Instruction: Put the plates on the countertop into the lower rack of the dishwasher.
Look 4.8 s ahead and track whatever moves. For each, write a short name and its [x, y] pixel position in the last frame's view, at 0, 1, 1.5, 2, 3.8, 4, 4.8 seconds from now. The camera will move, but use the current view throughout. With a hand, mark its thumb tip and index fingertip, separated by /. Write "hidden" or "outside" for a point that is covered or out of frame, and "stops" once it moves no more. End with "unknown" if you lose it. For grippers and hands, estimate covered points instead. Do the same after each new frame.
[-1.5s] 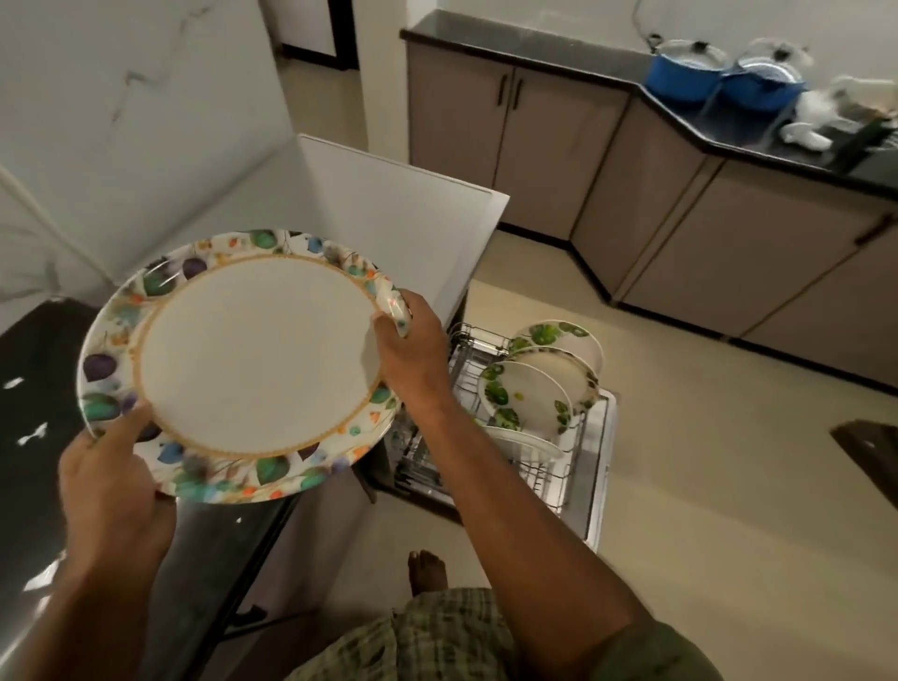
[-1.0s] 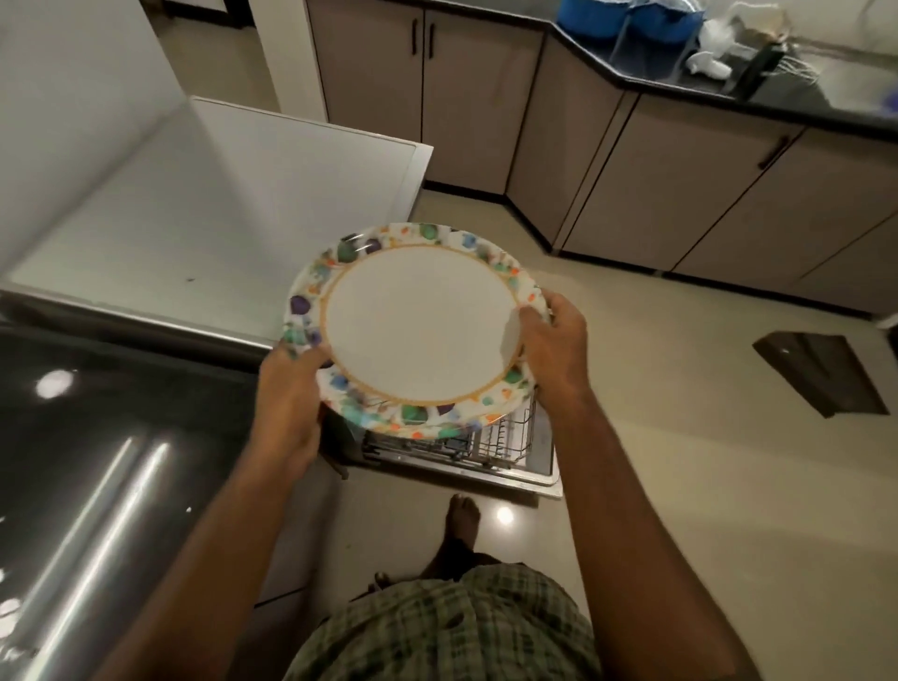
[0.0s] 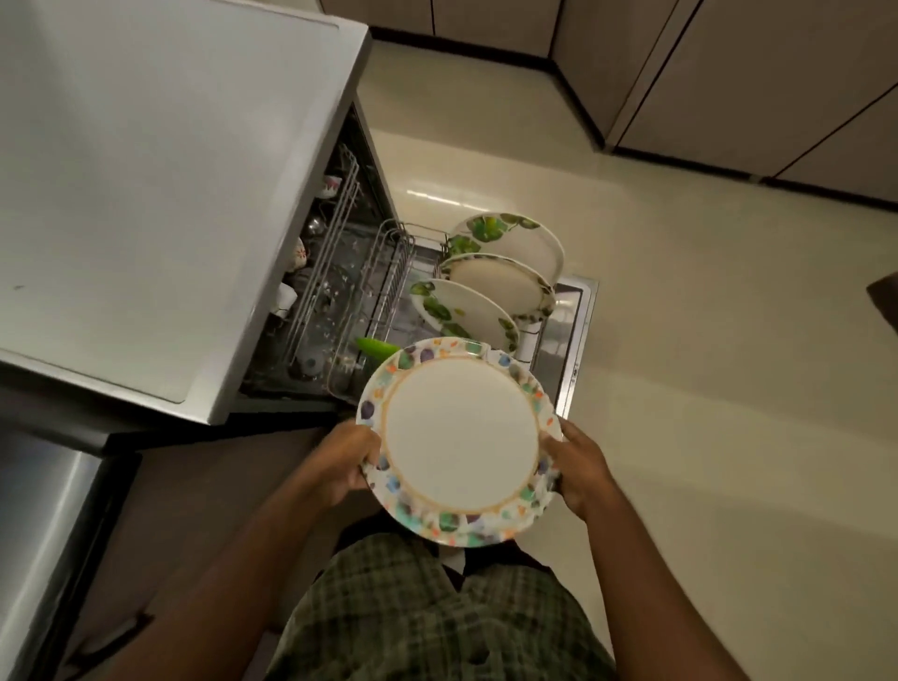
white plate with colorful patterned rim: [459, 440] [466, 447] [457, 418] [450, 416] [465, 438] [529, 440] [519, 356]
left hand: [369, 464]/[391, 442] [410, 436]/[419, 433] [412, 403]/[421, 403] [411, 407]/[420, 397] [431, 439]/[437, 429] [468, 434]/[479, 422] [446, 329]/[455, 334]
right hand: [539, 440]/[539, 420] [526, 455]/[517, 441] [510, 431]/[505, 424] [509, 420]/[507, 413] [524, 439]/[519, 436] [583, 431]/[585, 435] [578, 361]/[571, 369]

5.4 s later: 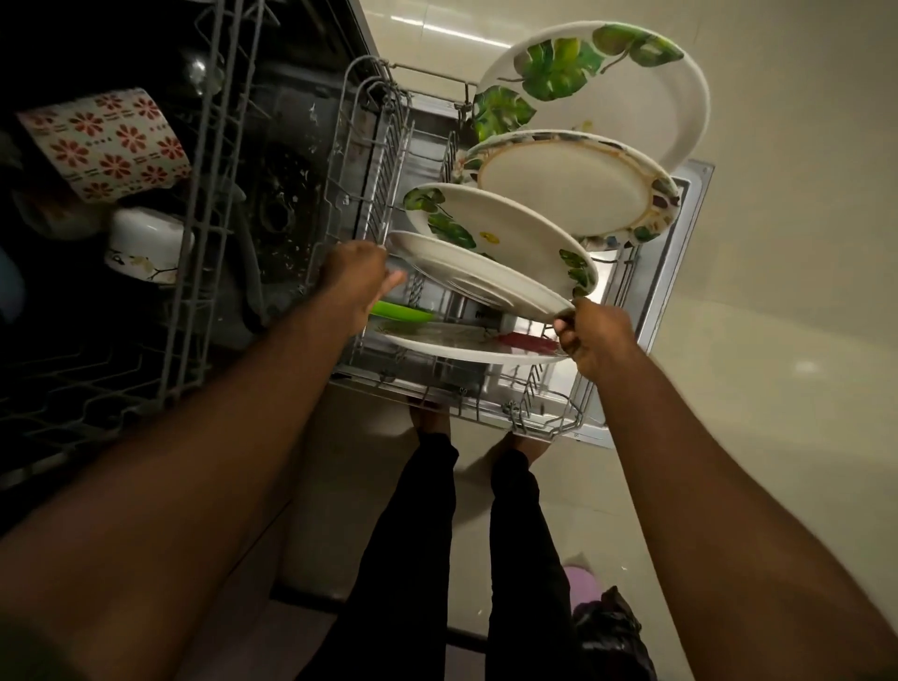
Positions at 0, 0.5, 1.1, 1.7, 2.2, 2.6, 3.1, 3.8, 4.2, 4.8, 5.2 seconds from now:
white plate with colorful patterned rim: [480, 277] [495, 272] [489, 267] [499, 270] stops
left hand: [381, 257]/[387, 249] [431, 250]/[432, 216] [428, 254]/[405, 204] [425, 428]/[404, 375] [379, 642]/[331, 534] outside outside outside outside outside outside
right hand: [575, 313]/[560, 314] [600, 274]/[573, 310] [585, 255]/[569, 274] [585, 408]/[577, 399] [409, 637]/[386, 612] outside outside outside outside outside unknown

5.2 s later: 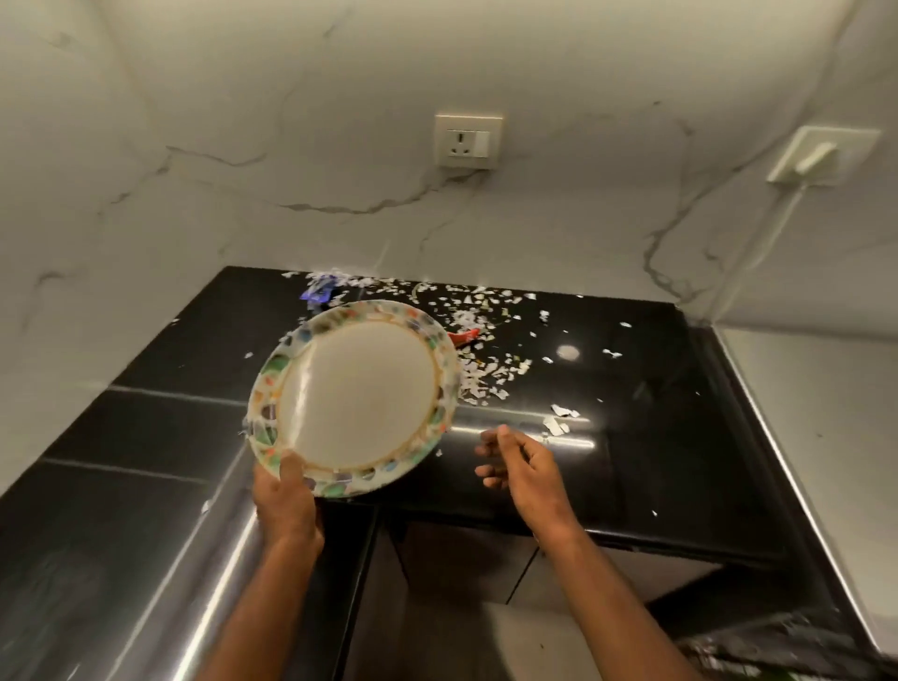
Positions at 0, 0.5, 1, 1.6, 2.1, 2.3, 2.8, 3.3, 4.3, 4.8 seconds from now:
white plate with colorful patterned rim: [354, 397] [588, 448] [879, 554] outside outside outside outside outside outside outside
left hand: [292, 453]/[284, 437] [486, 436]/[498, 439] [708, 501]/[711, 507] outside outside outside outside outside outside outside
right hand: [501, 429]/[483, 439] [688, 492]/[675, 486] outside outside outside outside outside outside outside unknown

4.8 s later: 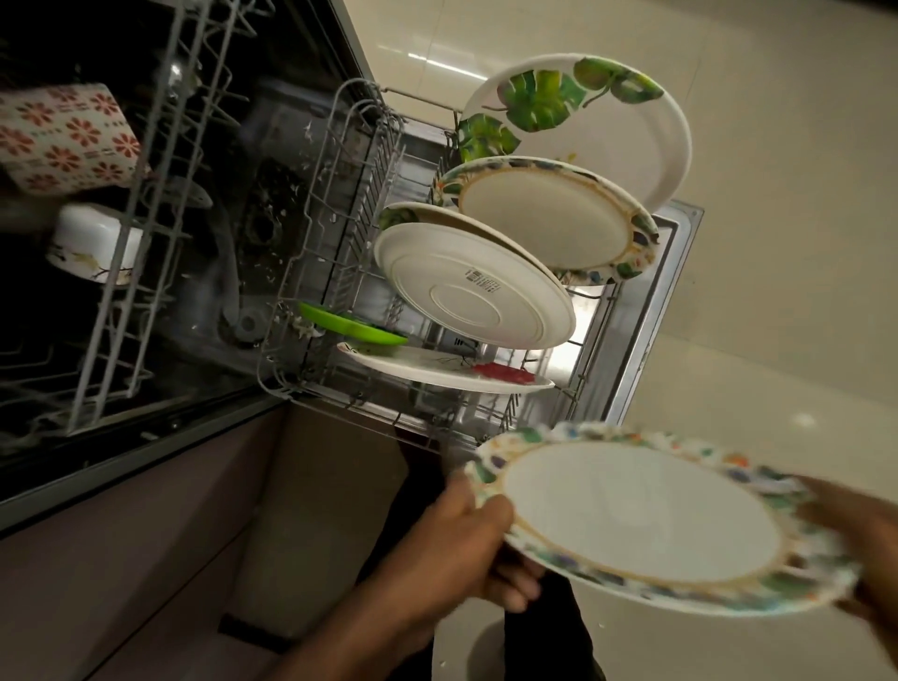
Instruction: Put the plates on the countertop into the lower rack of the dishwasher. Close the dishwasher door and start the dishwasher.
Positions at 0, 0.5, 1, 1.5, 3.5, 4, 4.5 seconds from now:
white plate with colorful patterned rim: [652, 517] [598, 374] [450, 295] [445, 280] [213, 217] stops
lower wire dishwasher rack: [435, 288] [435, 288] [435, 288] [435, 288] [326, 254] [257, 262] [236, 256]
left hand: [500, 498]/[517, 481] [453, 331]/[476, 358] [346, 243]/[362, 257] [389, 234]/[352, 229] [304, 326]/[324, 282] unknown

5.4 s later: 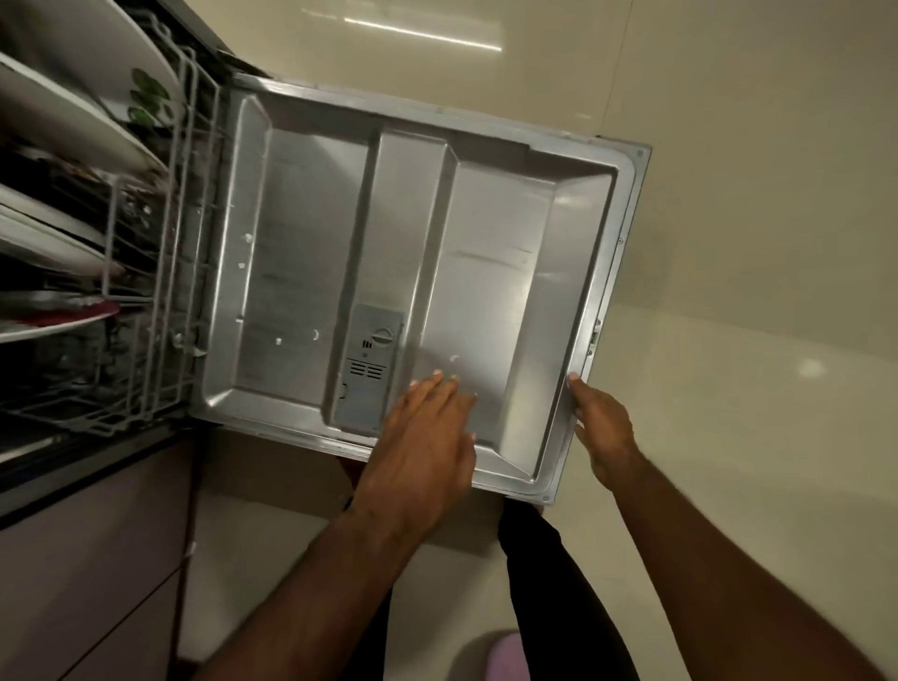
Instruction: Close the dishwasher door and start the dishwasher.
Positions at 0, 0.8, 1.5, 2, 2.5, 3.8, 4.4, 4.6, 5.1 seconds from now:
steel dishwasher door: [421, 288] [422, 279] [409, 321] [247, 265] outside outside outside stops
left hand: [473, 420]/[479, 374] [454, 452]/[456, 422] [599, 611]/[590, 495] outside unknown
right hand: [570, 373]/[560, 398] [563, 360]/[548, 370] [653, 440]/[594, 455] outside unknown

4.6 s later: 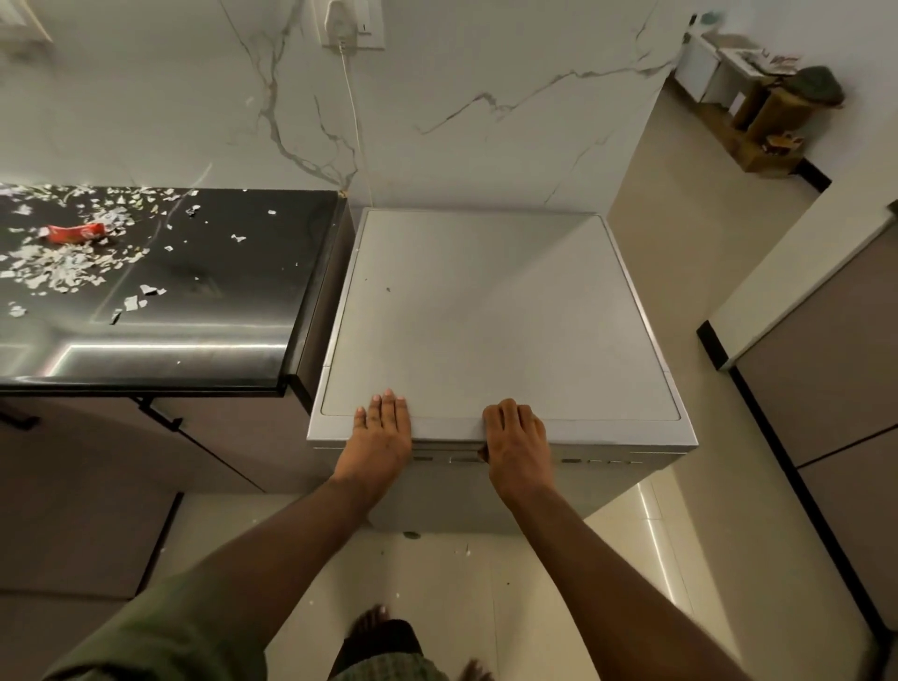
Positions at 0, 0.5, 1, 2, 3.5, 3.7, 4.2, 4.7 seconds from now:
left hand: [379, 432]/[392, 390] [331, 447]/[370, 382] [348, 441]/[365, 382] [382, 384]/[378, 346] [393, 113]/[385, 109] [414, 153]/[408, 147] [409, 350]/[407, 323] [393, 414]/[375, 369]
right hand: [488, 460]/[490, 425] [560, 447]/[563, 393] [562, 441]/[563, 397] [468, 353]/[474, 296] [472, 326]/[470, 266] [457, 315]/[467, 278] [465, 315]/[478, 287] [474, 381]/[483, 343]

